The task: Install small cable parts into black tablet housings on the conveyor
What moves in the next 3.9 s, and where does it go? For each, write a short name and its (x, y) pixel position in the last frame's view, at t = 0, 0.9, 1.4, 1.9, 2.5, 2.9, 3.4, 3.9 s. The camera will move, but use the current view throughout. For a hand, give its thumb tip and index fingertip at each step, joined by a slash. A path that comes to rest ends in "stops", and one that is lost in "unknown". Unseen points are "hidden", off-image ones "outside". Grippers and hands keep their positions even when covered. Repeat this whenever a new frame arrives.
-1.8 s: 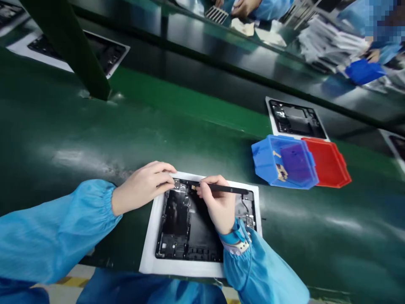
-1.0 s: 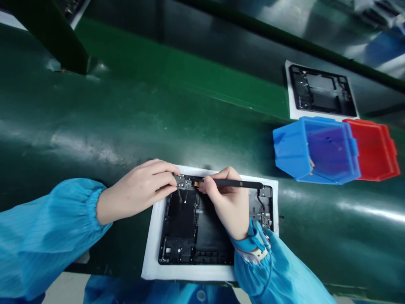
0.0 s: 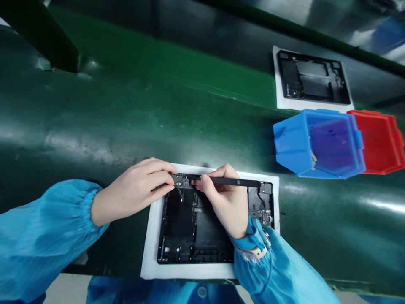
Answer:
black tweezers: (230, 182) (229, 185) (232, 184) (234, 188) (271, 208) (189, 206) (183, 226) (200, 206)
black tablet housing on white sheet: (212, 221) (212, 221) (212, 221) (212, 221) (214, 219) (214, 217) (204, 57) (204, 57)
left hand: (171, 183)/(172, 187) (171, 184)/(184, 178) (172, 184)/(186, 179) (172, 185)/(185, 178) (172, 184)/(197, 179) (166, 191)/(174, 181) (178, 205)/(184, 178) (173, 198)/(185, 182)
right hand: (201, 175)/(206, 182) (203, 176)/(207, 184) (207, 175)/(212, 184) (207, 178)/(210, 186) (236, 184)/(229, 186) (190, 193)/(192, 196) (187, 194)/(186, 196) (199, 187)/(193, 183)

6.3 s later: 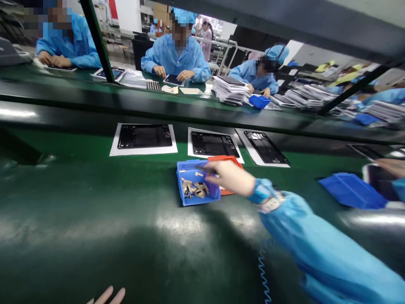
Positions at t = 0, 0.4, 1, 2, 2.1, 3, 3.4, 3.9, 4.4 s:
black tweezers: (206, 171) (187, 175) (190, 173) (162, 268) (143, 228) (151, 223) (240, 188) (193, 212) (154, 223)
small flex cable part: hidden hidden hidden (132, 242) (122, 221) (134, 220) (139, 221) (139, 223) (134, 224)
right hand: (207, 176)/(202, 172) (186, 185)/(188, 179) (188, 183)/(190, 179) (133, 251)/(145, 230) (122, 228)/(128, 221) (135, 218)/(132, 219) (226, 180)/(227, 179) (181, 200)/(179, 193) (139, 224)/(140, 228)

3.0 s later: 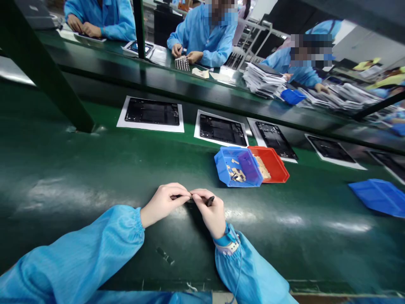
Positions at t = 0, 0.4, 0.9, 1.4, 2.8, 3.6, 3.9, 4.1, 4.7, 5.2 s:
black tweezers: (208, 201) (292, 183) (251, 198) (209, 202) (222, 218) (259, 236) (257, 215) (253, 209) (214, 219) (220, 212)
small flex cable part: (191, 197) (193, 198) (195, 200) (192, 200) (210, 205) (247, 234) (247, 212) (237, 219) (193, 226) (189, 211)
left hand: (190, 196)/(191, 199) (188, 199)/(190, 200) (189, 199)/(188, 196) (188, 198)/(190, 199) (204, 202)/(204, 200) (261, 152)/(257, 156) (265, 149)/(269, 150) (255, 166)/(249, 173) (187, 215)/(181, 224) (182, 204)/(179, 211)
right hand: (192, 195)/(188, 196) (278, 173)/(274, 173) (238, 185)/(232, 179) (196, 201)/(195, 204) (214, 208)/(211, 210) (253, 237)/(241, 206) (251, 208)/(247, 195) (237, 212)/(248, 186) (196, 218)/(199, 192) (205, 212)/(208, 203)

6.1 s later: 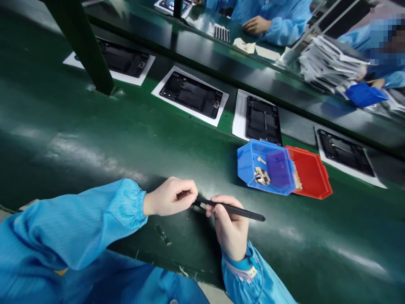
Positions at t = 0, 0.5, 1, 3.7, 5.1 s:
black tweezers: (232, 209) (274, 214) (276, 219) hidden (179, 179)
black tablet housing on white sheet: (263, 121) (263, 121) (256, 121) (169, 220) (169, 220)
small flex cable part: (200, 204) (240, 201) (250, 208) hidden (152, 179)
left hand: (194, 194)/(190, 202) (210, 123)/(210, 132) (245, 117)/(240, 112) (125, 297)/outside (137, 179)/(137, 184)
right hand: (215, 204)/(212, 199) (259, 205)/(253, 200) (273, 214)/(256, 206) unknown

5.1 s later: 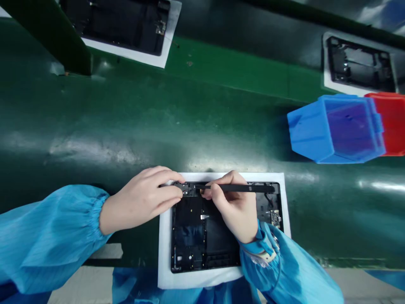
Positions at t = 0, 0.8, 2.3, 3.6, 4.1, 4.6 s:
black tweezers: (237, 187) (235, 188) (246, 190) (198, 243) hidden hidden
black tablet housing on white sheet: (223, 226) (223, 226) (223, 226) (223, 226) (223, 226) (217, 214)
left hand: (177, 195)/(177, 199) (177, 196)/(178, 197) (191, 211)/(198, 185) (180, 212)/(191, 189) (180, 208)/(190, 190) (181, 198)/(194, 185)
right hand: (211, 182)/(212, 188) (206, 184)/(210, 187) (218, 181)/(219, 185) (192, 212)/(197, 210) (215, 212)/(210, 215) unknown

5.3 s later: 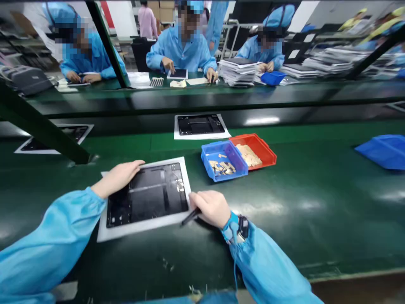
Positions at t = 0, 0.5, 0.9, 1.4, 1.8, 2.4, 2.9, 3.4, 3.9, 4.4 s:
black tweezers: (190, 216) (197, 211) (194, 211) (204, 206) (217, 156) (237, 148) (219, 184) (205, 201) (210, 196) (239, 180)
black tablet housing on white sheet: (147, 194) (134, 133) (120, 136) stops
small flex cable part: hidden hidden hidden hidden hidden hidden (194, 176) (197, 181) (200, 186) (201, 189)
left hand: (140, 168)/(143, 166) (126, 114)/(129, 112) (157, 158)/(157, 150) (171, 193)/(172, 190) (173, 195)/(179, 195) (174, 196)/(179, 195) (194, 176)/(194, 174) (197, 187)/(199, 186) (197, 187)/(203, 188) (197, 188)/(202, 191)
right hand: (194, 199)/(190, 201) (200, 199)/(192, 196) (196, 201)/(183, 188) (209, 187)/(202, 180) (214, 161)/(217, 158) (232, 152)/(230, 155) (207, 180)/(206, 182) (200, 192)/(194, 187) (202, 188)/(199, 185) (230, 171)/(226, 173)

